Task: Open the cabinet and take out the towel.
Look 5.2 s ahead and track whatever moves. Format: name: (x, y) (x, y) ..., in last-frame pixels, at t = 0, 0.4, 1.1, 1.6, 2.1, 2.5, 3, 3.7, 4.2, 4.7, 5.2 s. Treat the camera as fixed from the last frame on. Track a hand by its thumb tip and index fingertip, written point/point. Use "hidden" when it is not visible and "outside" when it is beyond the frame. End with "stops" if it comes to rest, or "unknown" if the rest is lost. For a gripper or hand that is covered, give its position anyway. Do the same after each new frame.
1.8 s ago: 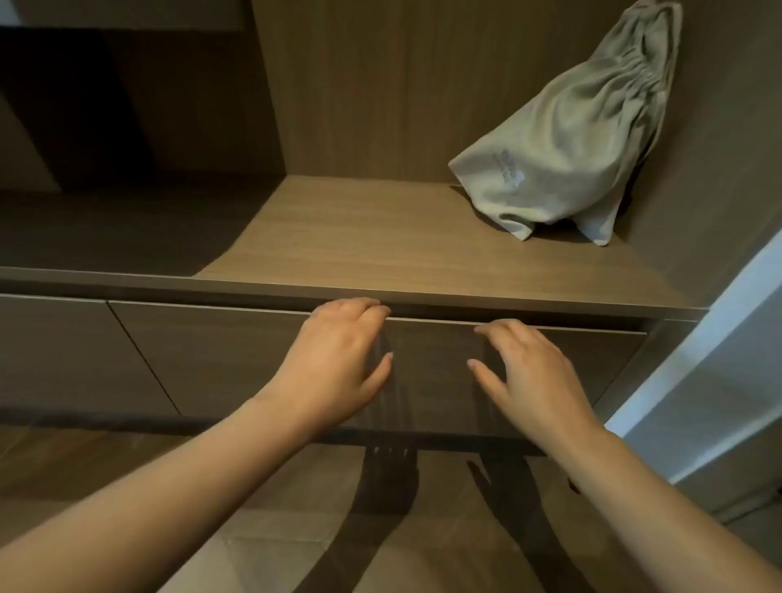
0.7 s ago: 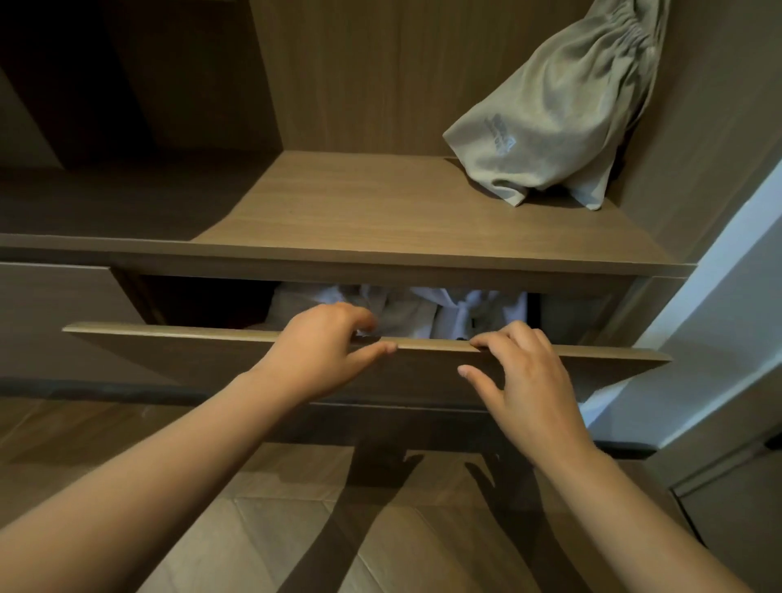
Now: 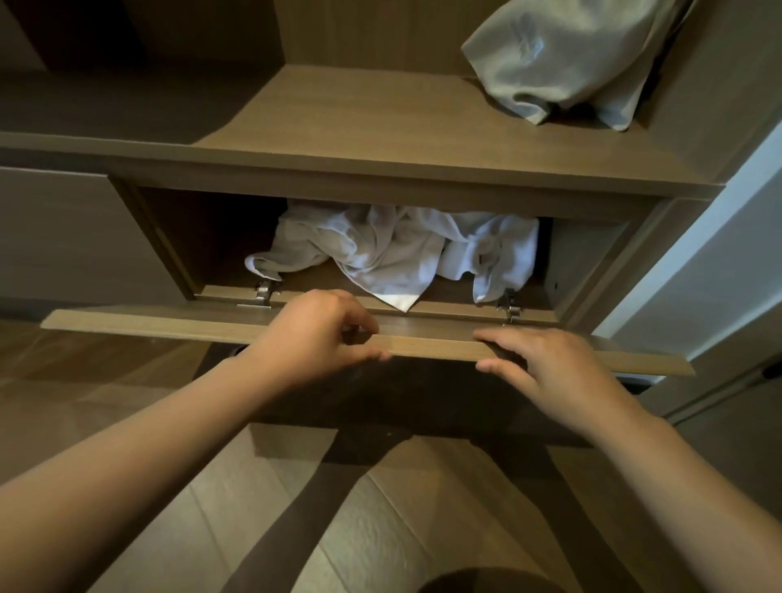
wooden drop-down cabinet door: (373, 333) (375, 370) (376, 384) stops
bundle of white towels: (397, 248) (397, 248) (397, 248) (397, 248) (397, 248) (397, 248) (397, 248) (392, 238) (389, 270) (395, 283) (396, 286)
left hand: (391, 356)/(385, 328) (380, 435)/(395, 385) (363, 483)/(377, 429) (367, 480)/(383, 424) (382, 430)/(383, 405) (348, 367)/(347, 355) (313, 343)/(311, 328) (310, 325)/(310, 326) (343, 306)/(296, 267) (367, 306)/(312, 275) (360, 294)/(331, 282)
right hand: (476, 363)/(466, 326) (465, 449)/(453, 388) (453, 490)/(446, 444) (445, 486)/(435, 436) (440, 426)/(434, 393) (405, 347)/(410, 313) (350, 281)/(364, 231) (353, 261)/(360, 260) (392, 343)/(395, 336) (433, 316)/(462, 280) (418, 278)/(428, 270)

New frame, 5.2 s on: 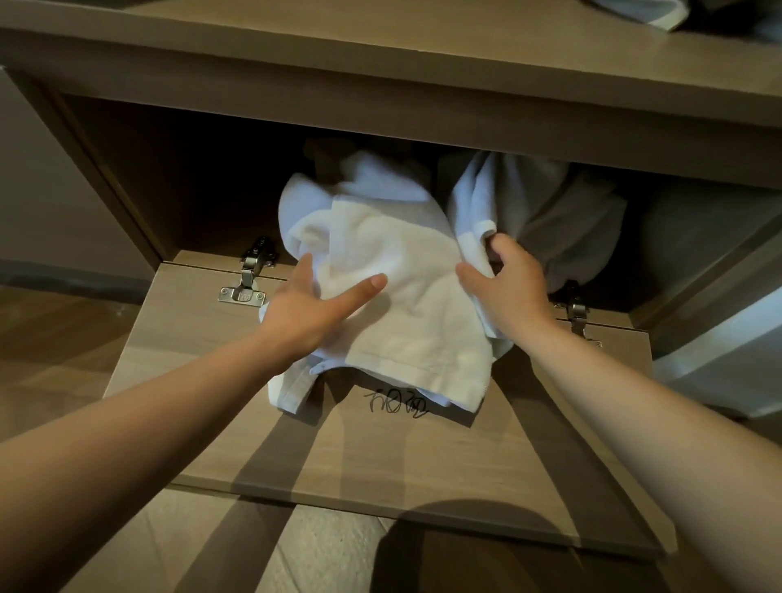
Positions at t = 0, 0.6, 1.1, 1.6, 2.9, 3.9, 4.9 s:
bundle of white towels: (428, 269) (412, 294) (412, 307) (411, 310) (414, 320) (395, 338) (439, 326)
left hand: (381, 277)/(340, 257) (384, 286)/(355, 284) (429, 301)/(367, 290) (425, 314)/(365, 283) (419, 290)/(377, 278) (376, 282)/(386, 309) (476, 82)/(467, 174)
right hand: (458, 260)/(472, 249) (424, 336)/(428, 309) (437, 376)/(417, 354) (483, 205)/(527, 226) (545, 239)/(576, 223) (427, 285)/(434, 257) (508, 222)/(496, 265)

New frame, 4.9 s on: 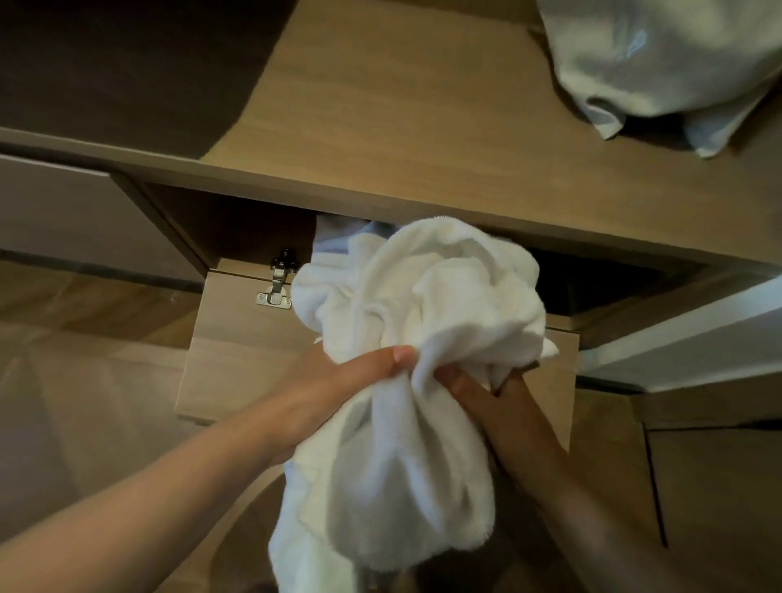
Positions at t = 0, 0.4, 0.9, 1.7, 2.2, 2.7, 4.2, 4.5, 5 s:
bundle of white towels: (409, 379) (524, 392) hidden hidden hidden hidden hidden hidden hidden

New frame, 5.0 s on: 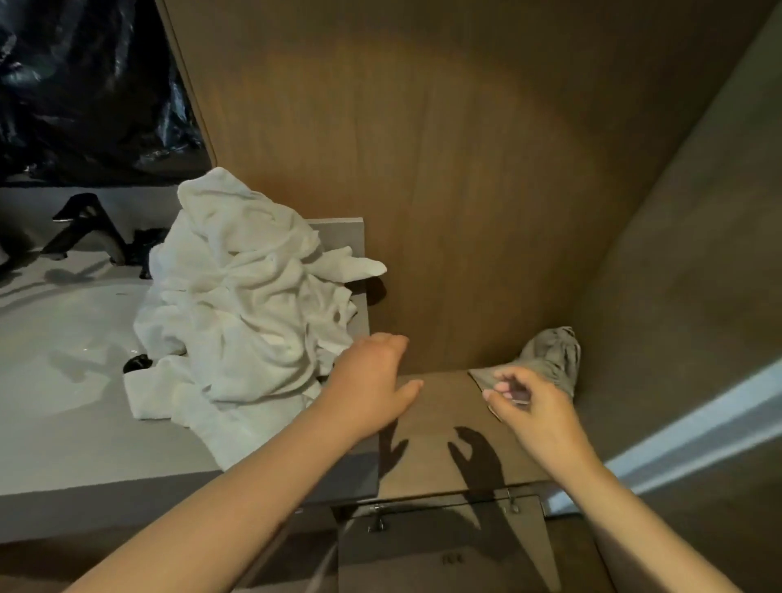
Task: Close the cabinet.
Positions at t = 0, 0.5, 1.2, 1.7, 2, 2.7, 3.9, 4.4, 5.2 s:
wooden drop-down cabinet door: (450, 553) (450, 553) (450, 553) (450, 553) (450, 553) (450, 553) (451, 555) (454, 555) (463, 564)
left hand: (424, 373)/(411, 337) (610, 511)/(582, 461) outside/(578, 580) outside/(502, 592) outside/(482, 576) (487, 585)/(484, 556) outside/(493, 561) outside/(498, 563) outside/(512, 585)
right hand: (485, 393)/(490, 377) (679, 542)/(684, 524) outside outside outside/(544, 589) outside/(532, 587) (540, 581)/(555, 569) (552, 577)/(563, 571) outside/(560, 574)

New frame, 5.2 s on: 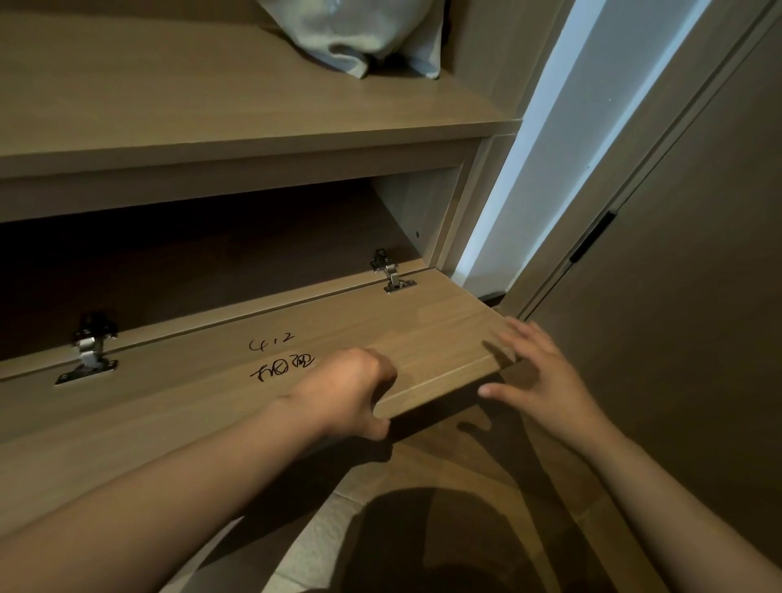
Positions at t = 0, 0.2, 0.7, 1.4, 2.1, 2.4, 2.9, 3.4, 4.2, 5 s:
wooden drop-down cabinet door: (279, 361) (276, 359) (275, 354) (259, 330) (234, 290) (232, 275) (233, 257) stops
left hand: (393, 420)/(401, 378) (390, 413)/(397, 378) (390, 399)/(401, 347) (346, 219)/(322, 124) (322, 241)/(305, 114) (302, 209)/(304, 122) (278, 184)/(300, 122) (286, 184)/(301, 119) (299, 4)/outside unknown
right hand: (479, 386)/(490, 320) (464, 388)/(454, 343) (445, 372)/(431, 338) (434, 287)/(426, 263) (406, 212)/(417, 112) (396, 184)/(411, 116) (382, 165)/(413, 129) (384, 168)/(416, 130) (472, 26)/(478, 12) unknown

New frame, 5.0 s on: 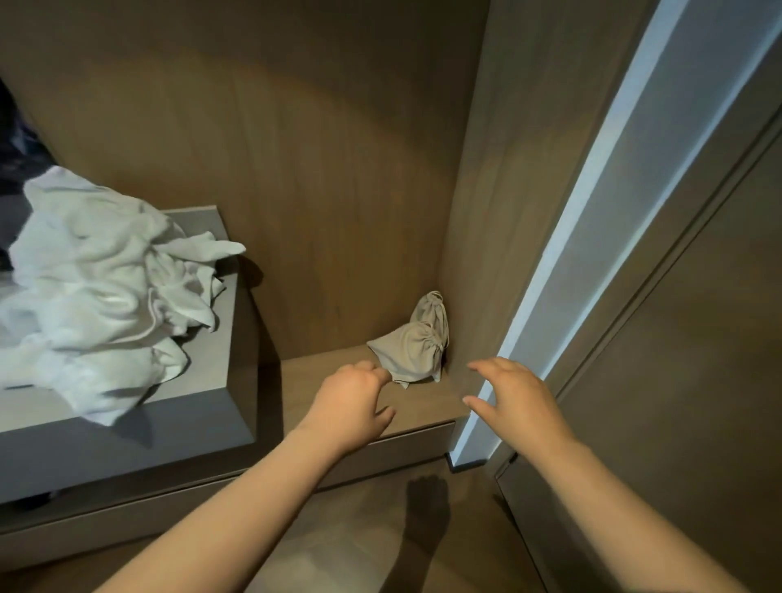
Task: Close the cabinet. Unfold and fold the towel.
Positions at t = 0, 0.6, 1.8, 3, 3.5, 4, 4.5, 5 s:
bundle of white towels: (108, 293) (108, 293) (108, 293) (100, 282) (86, 267) (86, 256) (71, 244) (89, 255)
left hand: (397, 402)/(390, 374) (293, 387)/(285, 351) (40, 277)/(30, 262) (60, 263)/(45, 253) (52, 241)/(46, 237) (55, 228)/(42, 217) (70, 199)/(72, 198) (33, 172)/(40, 195)
right hand: (462, 394)/(465, 359) (347, 380)/(349, 338) (106, 249)/(109, 229) (111, 249)/(120, 245) (136, 216)/(128, 211) (128, 177)/(119, 172) (109, 144)/(99, 138) (131, 203)/(147, 186)

